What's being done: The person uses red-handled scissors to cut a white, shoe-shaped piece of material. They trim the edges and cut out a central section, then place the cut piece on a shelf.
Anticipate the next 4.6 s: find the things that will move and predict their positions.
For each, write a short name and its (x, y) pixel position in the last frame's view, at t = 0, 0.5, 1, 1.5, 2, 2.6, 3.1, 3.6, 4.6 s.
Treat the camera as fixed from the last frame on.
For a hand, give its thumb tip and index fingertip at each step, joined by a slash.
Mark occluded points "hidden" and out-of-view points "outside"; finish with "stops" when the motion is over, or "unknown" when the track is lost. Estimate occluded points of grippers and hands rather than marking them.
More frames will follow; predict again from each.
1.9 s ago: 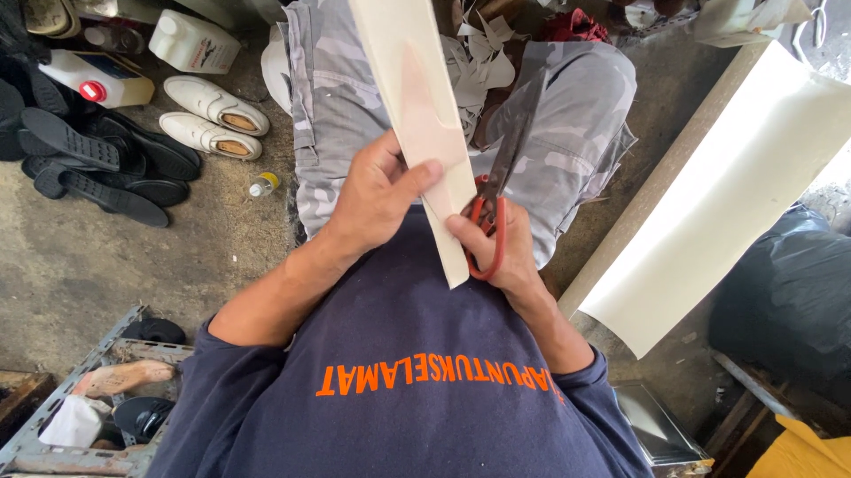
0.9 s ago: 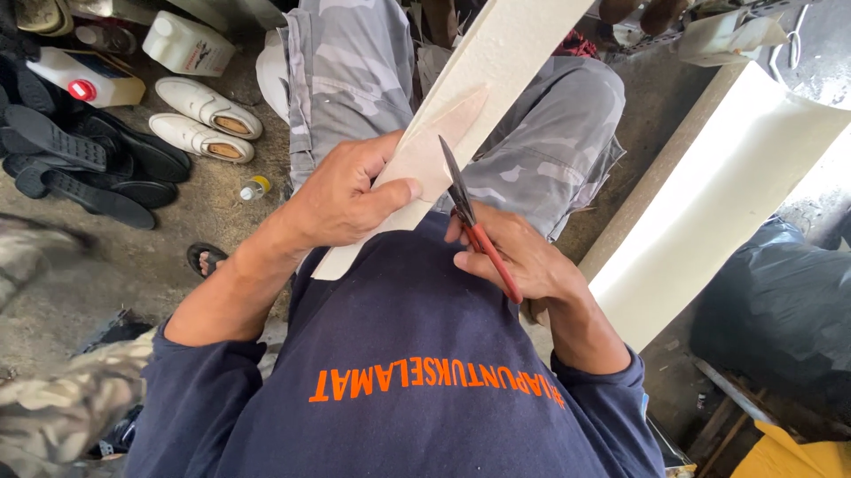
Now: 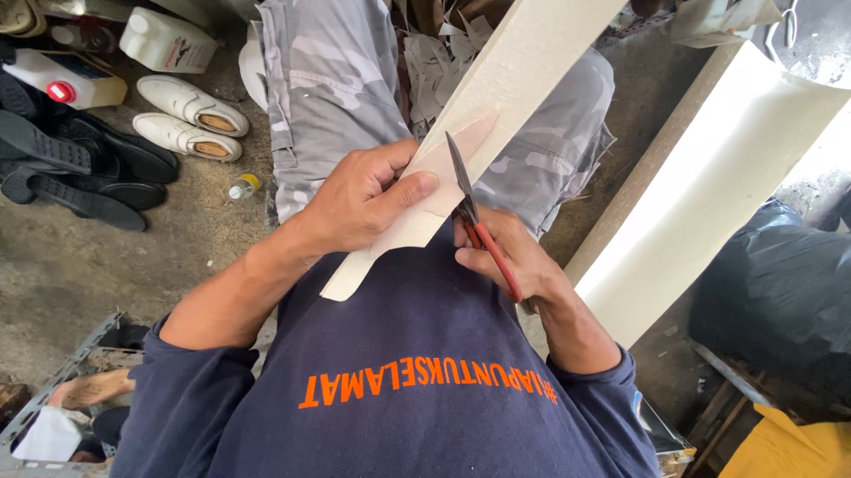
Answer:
red-handled scissors: (471, 212) (506, 239) (524, 248) (522, 243) (526, 228) (521, 223) (532, 227) (517, 235) (485, 215)
pink shoe pattern template: (439, 173) (491, 199) (531, 206) (528, 205) (520, 218) (497, 228) (482, 230) (449, 229) (426, 35)
long white material strip: (492, 100) (534, 139) (546, 159) (541, 161) (543, 162) (541, 166) (552, 164) (560, 164) (560, 164)
white shoe-shaped cut piece: hidden hidden hidden hidden hidden hidden hidden (429, 233) (442, 64)
left hand: (435, 172)/(421, 189) (492, 196)/(487, 208) (536, 210)/(534, 220) (529, 208)/(531, 215) (522, 212)/(522, 220) (506, 221)/(502, 230) (487, 227)/(480, 235) (464, 221)/(462, 227) (433, 54)/(418, 39)
right hand: (455, 254)/(459, 246) (478, 265)/(478, 276) (484, 262)/(483, 282) (485, 253)/(477, 279) (493, 247)/(481, 238) (490, 251)/(485, 259) (510, 253)/(502, 268) (502, 252)/(514, 283) (463, 242)/(459, 224)

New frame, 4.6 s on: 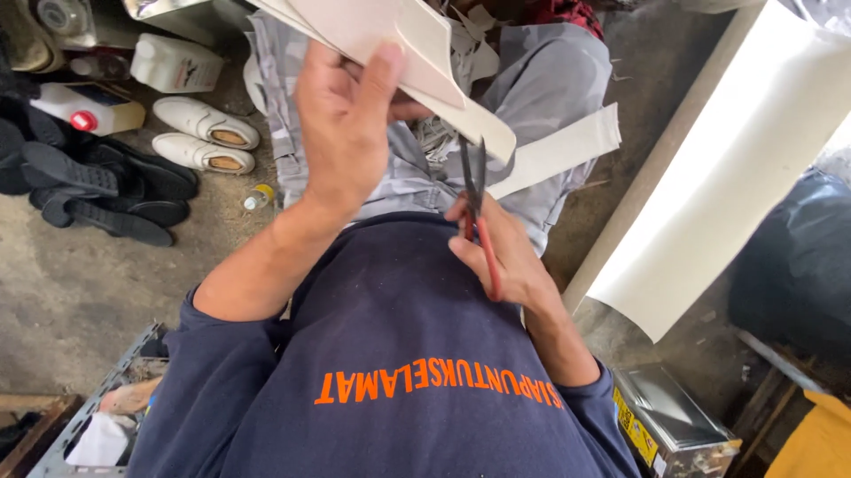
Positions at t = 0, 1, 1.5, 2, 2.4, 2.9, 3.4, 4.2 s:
red-handled scissors: (476, 210) (478, 204) (478, 217) (481, 218) (483, 220) (485, 221) (482, 218) (497, 226)
pink shoe pattern template: (386, 33) (388, 51) (409, 68) (410, 70) (428, 85) (436, 95) (437, 105) (455, 140)
white shoe-shaped cut piece: (406, 60) (407, 76) (425, 93) (428, 95) (436, 107) (441, 112) (438, 120) (445, 143)
left hand: (392, 51)/(382, 37) (411, 87)/(402, 76) (430, 107)/(419, 101) (430, 110)/(424, 91) (448, 132)/(445, 112) (451, 134)/(445, 105) (452, 142)/(444, 109) (457, 152)/(453, 127)
right hand: (453, 239)/(452, 220) (455, 233)/(457, 237) (453, 244)/(450, 234) (455, 245)/(473, 259) (461, 253)/(459, 242) (469, 256)/(490, 262) (464, 247)/(488, 254) (468, 247)/(464, 249)

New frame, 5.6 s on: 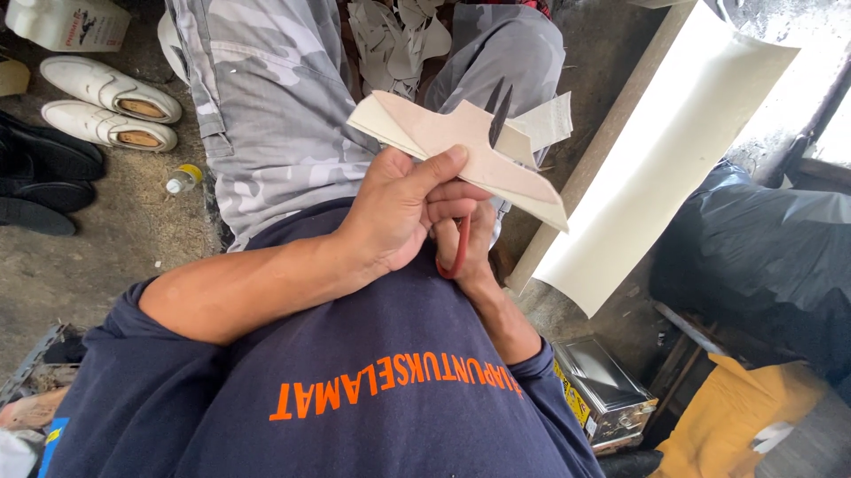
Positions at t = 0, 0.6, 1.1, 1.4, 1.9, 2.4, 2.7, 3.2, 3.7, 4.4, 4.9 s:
red-handled scissors: (472, 199) (547, 156) (523, 122) (479, 163) (502, 157) (506, 151) (454, 189) (510, 121) (528, 132) (454, 197) (435, 195)
pink shoe pattern template: (459, 139) (453, 115) (441, 173) (384, 68) (413, 100) (414, 100) (367, 38) (444, 181) (452, 185) (372, 66) (392, 64)
white shoe-shaped cut piece: (452, 149) (449, 125) (447, 171) (395, 72) (422, 100) (421, 100) (385, 48) (446, 178) (452, 185) (382, 74) (402, 69)
left hand: (463, 153)/(456, 156) (420, 117)/(422, 113) (431, 193)/(439, 186) (395, 81)/(390, 66) (424, 126)/(402, 128) (422, 125)/(411, 111) (379, 36)/(364, 21) (435, 205)/(438, 184) (423, 231)/(453, 210) (382, 69)/(369, 45) (397, 54)/(379, 28)
right hand: (438, 211)/(427, 219) (485, 141)/(484, 146) (462, 151)/(464, 139) (456, 189)/(436, 179) (411, 171)/(455, 146) (438, 165)/(461, 138) (430, 221)/(427, 195) (451, 144)/(465, 138) (472, 152)/(483, 145) (431, 240)/(427, 224) (411, 238)/(412, 223)

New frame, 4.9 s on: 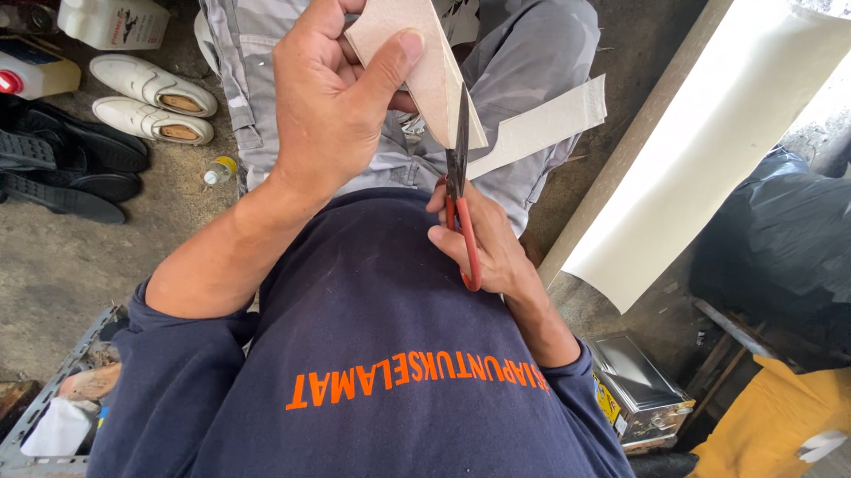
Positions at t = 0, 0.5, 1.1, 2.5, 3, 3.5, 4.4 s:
red-handled scissors: (456, 186) (456, 189) (464, 188) (477, 178) (478, 174) (481, 166) (478, 156)
pink shoe pattern template: (410, 50) (414, 56) (426, 80) (444, 140) (446, 149) (448, 159) (432, 172)
white shoe-shaped cut piece: (420, 56) (422, 60) (431, 83) (450, 137) (450, 145) (450, 159) (434, 172)
left hand: (414, 40)/(396, 14) (420, 56)/(407, 32) (439, 93)/(428, 69) (452, 163)/(454, 141) (449, 176)/(458, 146) (452, 188)/(459, 157) (436, 196)/(442, 172)
right hand: (431, 229)/(432, 214) (432, 222)/(446, 231) (433, 214)/(458, 232) (444, 202)/(470, 218) (447, 203)/(466, 212) (449, 193)/(466, 200) (454, 179)/(466, 196)

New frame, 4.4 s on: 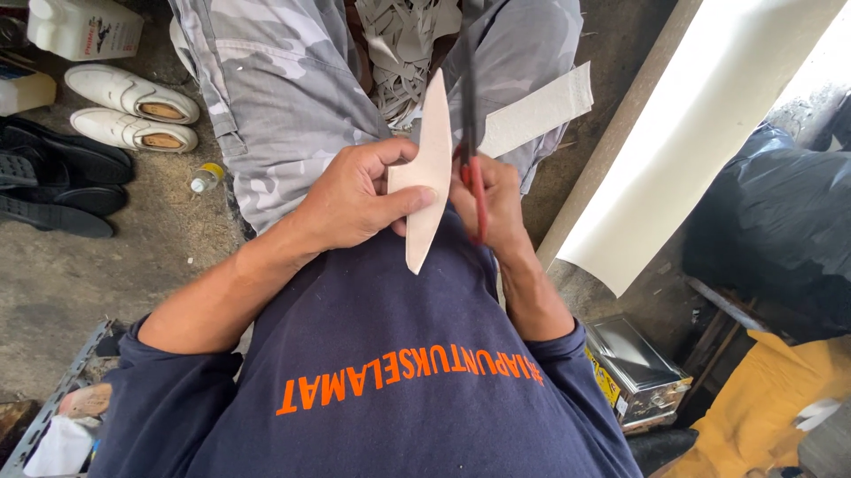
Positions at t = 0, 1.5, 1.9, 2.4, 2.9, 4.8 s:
red-handled scissors: (469, 153) (532, 122) (658, 151) (609, 129) (592, 174) (593, 148)
pink shoe pattern template: (424, 173) (455, 125) (585, 126) (536, 120) (530, 160) (523, 124)
white shoe-shaped cut piece: (427, 173) (414, 112) (438, 90) hidden hidden outside
left hand: (429, 196)/(434, 172) (395, 114)/(412, 118) (389, 71)/(440, 105) (405, 46)/(415, 54) (369, 43)/(367, 48) unknown
right hand: (447, 177)/(459, 193) (470, 142)/(485, 127) (592, 143)/(604, 137) (554, 131)/(566, 126) (548, 156)/(557, 161) (543, 136)/(551, 140)

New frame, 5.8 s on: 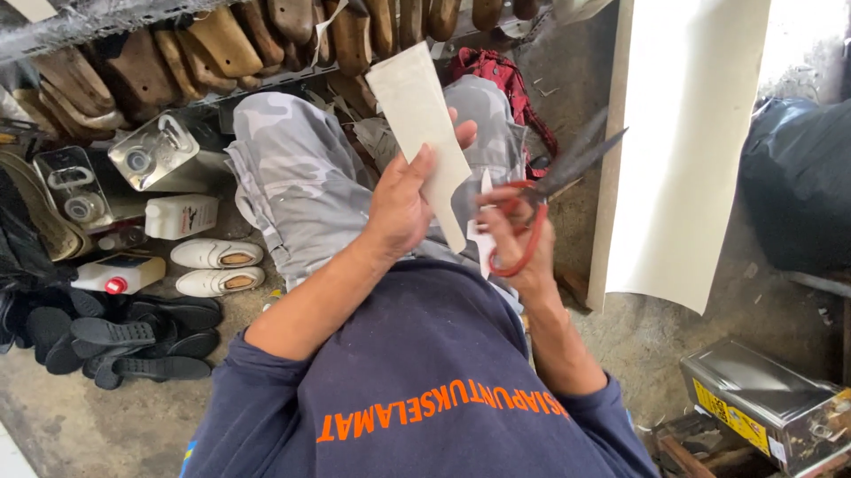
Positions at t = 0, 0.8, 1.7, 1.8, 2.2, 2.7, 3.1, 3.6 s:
red-handled scissors: (537, 194) (479, 206) (501, 231) (480, 233) (548, 191) (470, 173) (518, 153) (507, 263)
pink shoe pattern template: (484, 226) (484, 226) (484, 226) (490, 203) (482, 203) (419, 188) (463, 173) (511, 201)
long white material strip: (420, 133) (399, 157) (355, 157) (355, 157) (406, 167) (400, 180) (356, 169) (312, 188)
left hand: (431, 144)/(452, 114) (342, 118)/(397, 86) (367, 175)/(368, 168) (365, 173)/(367, 165) (402, 197)/(411, 182) (401, 211)/(422, 194) (351, 194)/(361, 171) (298, 196)/(292, 218)
right hand: (483, 213)/(490, 196) (432, 244)/(436, 228) (478, 227)/(501, 216) (468, 233)/(486, 216) (490, 216)/(501, 210) (431, 194)/(441, 186) (478, 182)/(489, 175) (502, 267)/(505, 239)

